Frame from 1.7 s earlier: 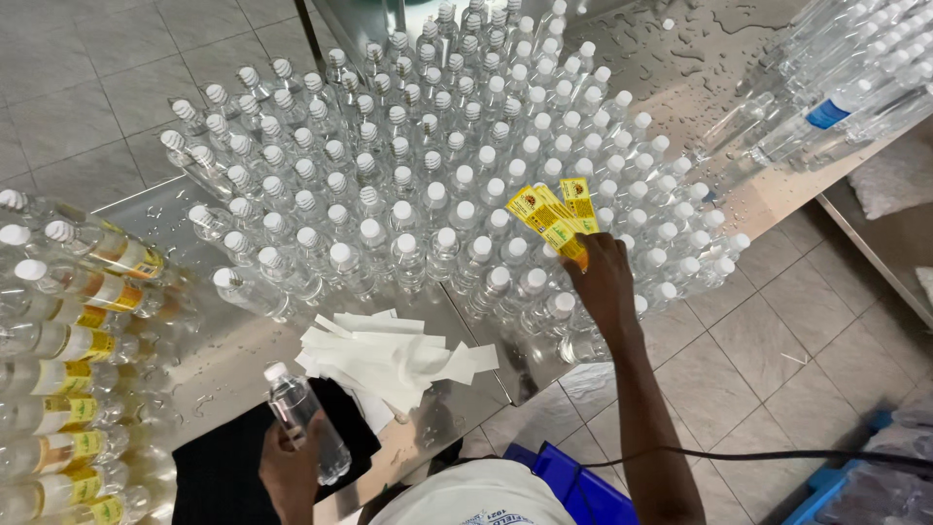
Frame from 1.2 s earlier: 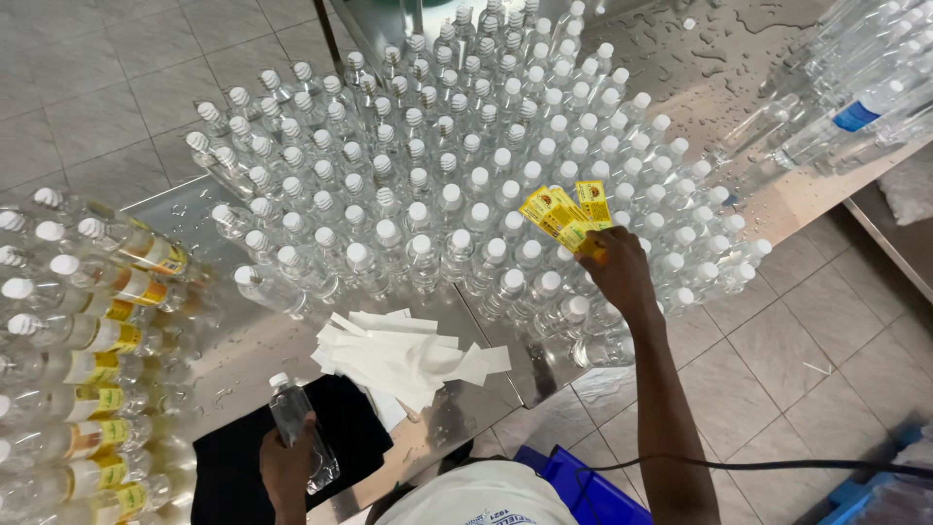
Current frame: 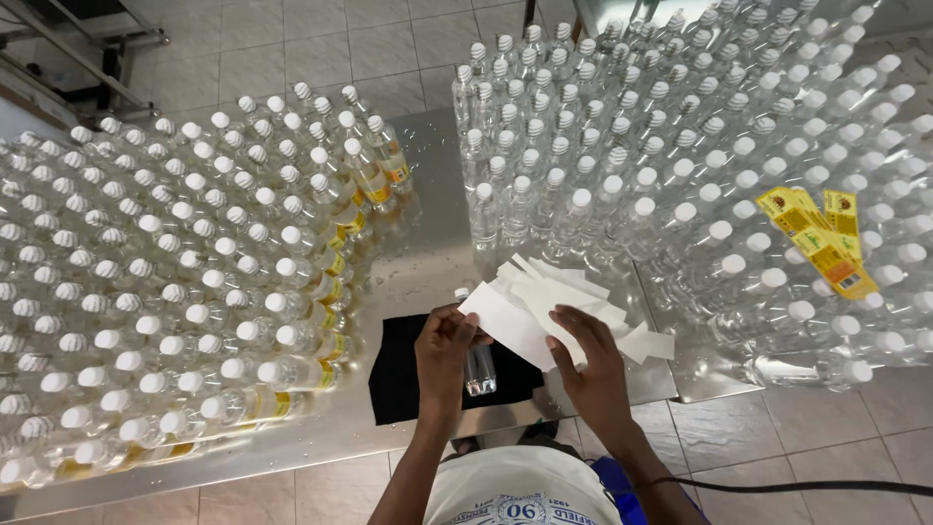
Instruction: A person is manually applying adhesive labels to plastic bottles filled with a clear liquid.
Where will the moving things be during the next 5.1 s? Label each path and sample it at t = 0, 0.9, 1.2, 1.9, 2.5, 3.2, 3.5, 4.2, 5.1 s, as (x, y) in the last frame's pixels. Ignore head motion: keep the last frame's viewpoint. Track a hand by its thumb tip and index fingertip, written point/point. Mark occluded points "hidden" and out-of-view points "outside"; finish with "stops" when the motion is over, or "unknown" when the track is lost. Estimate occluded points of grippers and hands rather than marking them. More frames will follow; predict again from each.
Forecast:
yellow adhesive label: (513, 324) (450, 372) (457, 386) (496, 337) (471, 348) (484, 343) (477, 352) (496, 360) (584, 338)
left hand: (476, 326)/(473, 325) (437, 368)/(441, 353) (432, 367)/(441, 362) (473, 389)/(469, 373) (469, 367)/(470, 354) (480, 359)/(479, 349) (474, 358)/(474, 349) (489, 362)/(493, 355) (561, 325)/(553, 312)
right hand: (552, 349)/(551, 327) (446, 390)/(453, 353) (471, 365)/(474, 344) (541, 331)/(543, 315) (473, 378)/(469, 343) (488, 371)/(482, 337) (479, 376)/(477, 342) (516, 357)/(511, 360) (607, 339)/(601, 332)

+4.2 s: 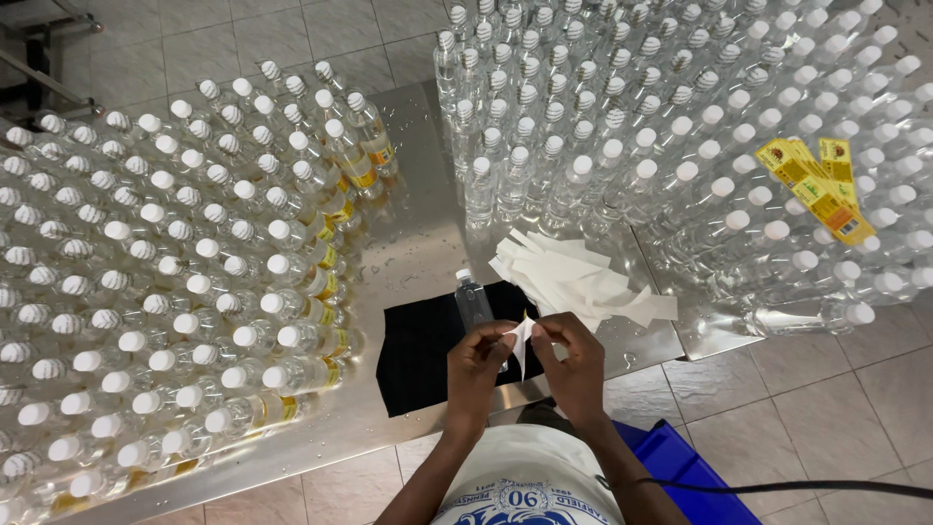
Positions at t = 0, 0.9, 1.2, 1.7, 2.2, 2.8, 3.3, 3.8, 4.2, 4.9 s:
yellow adhesive label: (522, 341) (609, 309) (660, 296) (667, 313) (765, 267) (585, 314) (497, 325) (490, 338) stops
white backing paper strip: hidden (573, 299) (609, 308) (609, 305) (557, 281) (577, 276) stops
left hand: (512, 344)/(515, 336) (582, 298)/(571, 286) (671, 323)/(644, 284) (611, 289)/(626, 292) (530, 270)/(526, 270) (554, 316)/(560, 319) (486, 342)/(485, 349) (478, 354)/(474, 365) stops
right hand: (540, 336)/(534, 339) (628, 308)/(620, 301) (652, 309)/(647, 301) (664, 305)/(657, 292) (782, 287)/(779, 279) (638, 358)/(623, 356) (559, 352)/(550, 328) (503, 349)/(507, 351) stops

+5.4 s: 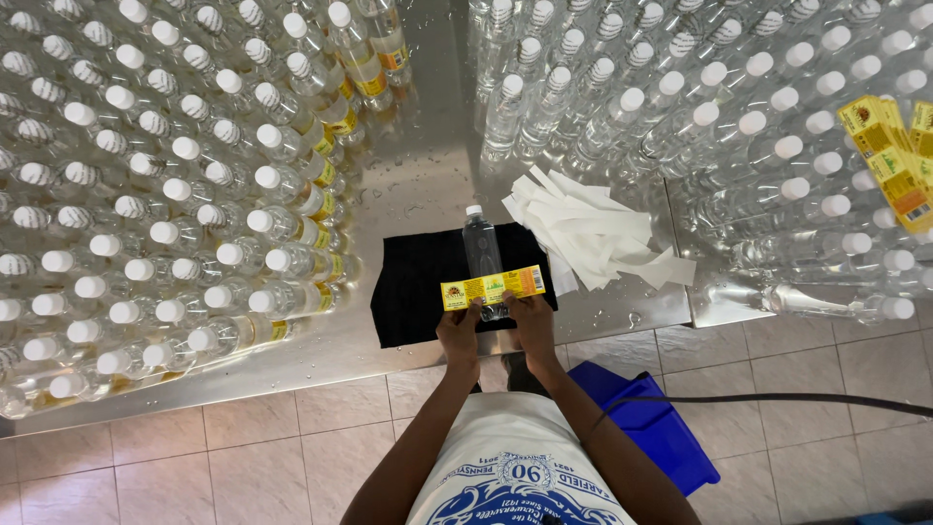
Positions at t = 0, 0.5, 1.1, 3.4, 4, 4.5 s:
clear plastic bottle with white cap: (484, 262) (481, 248) (417, 270) (261, 337) stops
yellow adhesive label: (493, 287) (498, 279) (469, 274) (309, 305) stops
yellow adhesive label: (889, 165) (889, 165) (889, 165) (891, 143) (898, 145) (610, 248)
left hand: (484, 298)/(478, 307) (473, 304)/(445, 291) (477, 303)/(460, 273) (449, 298)/(410, 306) (683, 276)/(678, 257) (601, 249)/(597, 231)
right hand: (500, 297)/(511, 297) (489, 302)/(516, 279) (466, 326)/(522, 270) (899, 193)/(906, 179) (911, 192)/(917, 184) (654, 300)/(652, 280)

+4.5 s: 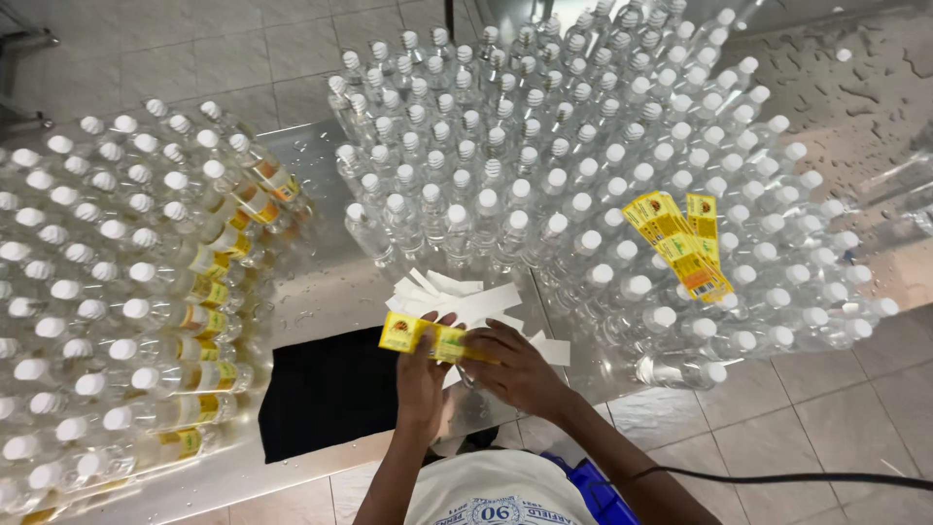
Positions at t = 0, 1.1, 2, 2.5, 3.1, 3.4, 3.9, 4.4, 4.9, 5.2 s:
clear plastic bottle with white cap: (459, 244) (376, 368) (362, 379) stops
yellow adhesive label: (434, 340) (232, 435) (189, 444) (154, 472) (164, 479) (165, 453) (233, 389) (298, 405) (427, 372) (458, 398)
left hand: (427, 342)/(434, 325) (255, 429)/(260, 433) (252, 400)/(283, 396) (237, 405)/(260, 404) (256, 409)/(258, 395) (265, 417)/(274, 400) (279, 396)/(292, 393) (333, 397)/(337, 375) (441, 363)/(453, 361) (460, 366)/(464, 356)
right hand: (470, 385)/(465, 366) (356, 329)/(364, 334) (266, 396)/(268, 372) (275, 401)/(282, 389) (284, 414)/(285, 396) (281, 415)/(281, 403) (360, 376)/(356, 372) (386, 370)/(381, 365) (452, 362)/(449, 356) (483, 351)/(474, 353)

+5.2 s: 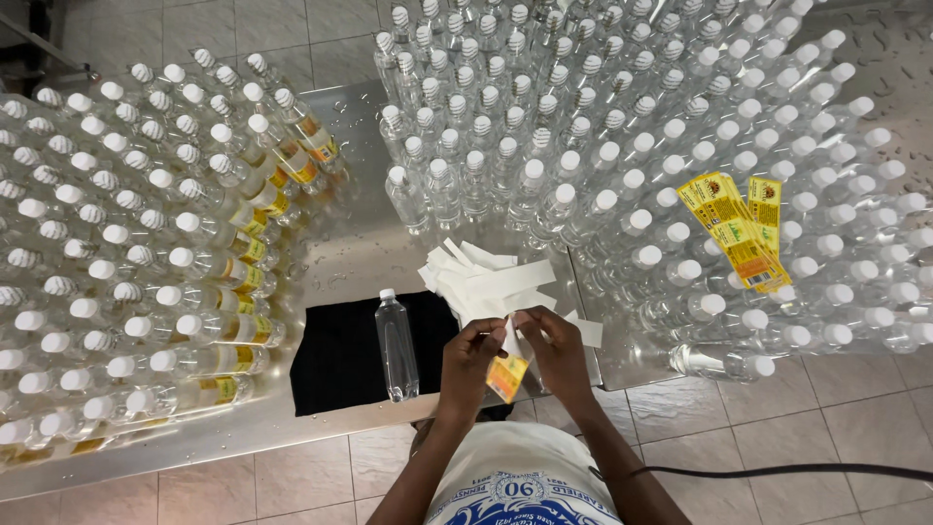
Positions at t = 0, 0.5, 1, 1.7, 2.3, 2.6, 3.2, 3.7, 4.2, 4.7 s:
clear plastic bottle with white cap: (397, 347) (397, 347) (397, 347) (397, 347) (397, 347) (397, 347) (397, 347) (397, 347) (397, 347) (362, 314)
yellow adhesive label: (507, 367) (507, 333) (516, 349) (405, 344) (390, 365) (390, 368) (391, 370) (393, 370) (392, 369) (366, 349)
white backing paper strip: hidden (530, 337) (499, 334) (517, 297) (495, 310) stops
left hand: (501, 337)/(504, 328) (460, 361)/(477, 341) (501, 368)/(507, 349) (378, 374)/(373, 365) (344, 380)/(343, 372) (352, 381)/(345, 382) (353, 383)/(348, 385) (355, 382)/(349, 384) (363, 379)/(353, 377) (354, 398)/(336, 362)
right hand: (525, 324)/(514, 326) (530, 314)/(533, 332) (515, 337)/(513, 338) (535, 292)/(531, 297) (412, 369)/(416, 372) (406, 373)/(420, 377) (403, 373)/(413, 379) (405, 373)/(416, 375) (380, 397)/(416, 371) (354, 385)/(397, 350)

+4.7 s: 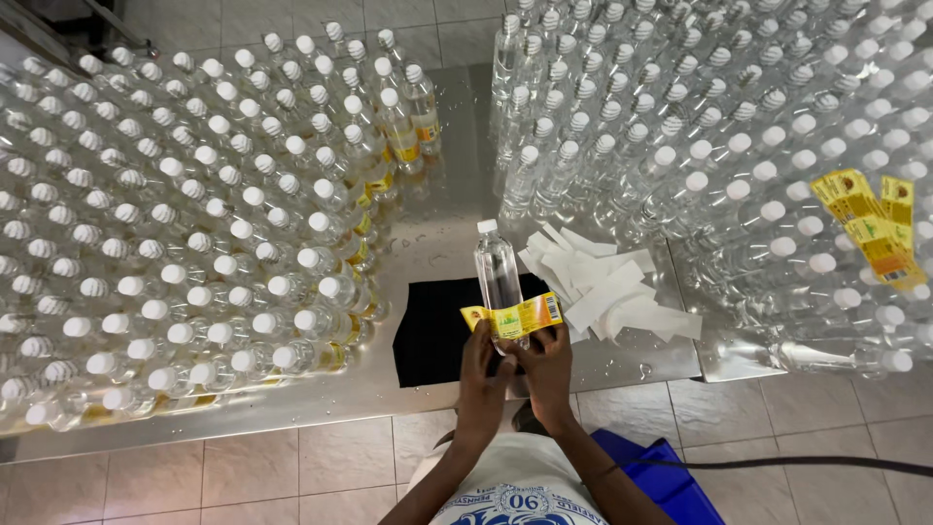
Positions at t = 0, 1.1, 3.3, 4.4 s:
clear plastic bottle with white cap: (500, 284) (400, 365) hidden hidden
clear plastic bottle with white cap: (762, 263) (762, 263) (762, 263) (701, 259)
yellow adhesive label: (512, 318) (433, 362) hidden hidden
yellow adhesive label: (872, 226) (872, 226) (872, 226) (884, 211)
left hand: (505, 364)/(480, 329) (449, 390)/(421, 335) unknown
right hand: (503, 351)/(537, 321) (445, 394)/(438, 351) (844, 285)/(856, 278) (900, 248)/(915, 245)

